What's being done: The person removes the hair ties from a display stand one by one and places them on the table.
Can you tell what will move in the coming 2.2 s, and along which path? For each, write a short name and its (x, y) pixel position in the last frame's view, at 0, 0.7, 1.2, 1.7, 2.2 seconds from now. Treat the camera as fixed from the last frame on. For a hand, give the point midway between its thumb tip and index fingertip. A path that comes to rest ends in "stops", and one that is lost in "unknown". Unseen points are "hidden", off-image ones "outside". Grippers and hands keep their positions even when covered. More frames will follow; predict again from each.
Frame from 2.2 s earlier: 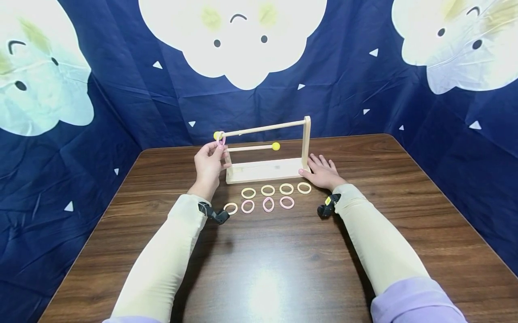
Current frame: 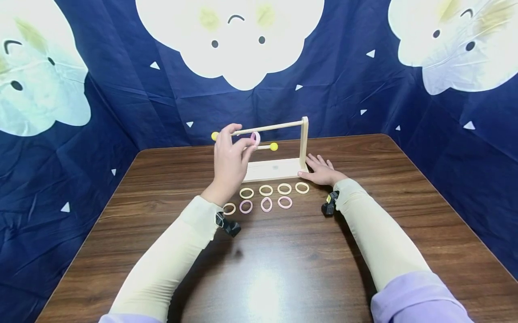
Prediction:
pink hair tie: (255, 138) (287, 174) (301, 188) (304, 196) (305, 202)
left hand: (249, 144) (282, 177) (292, 191) (296, 200) (300, 206)

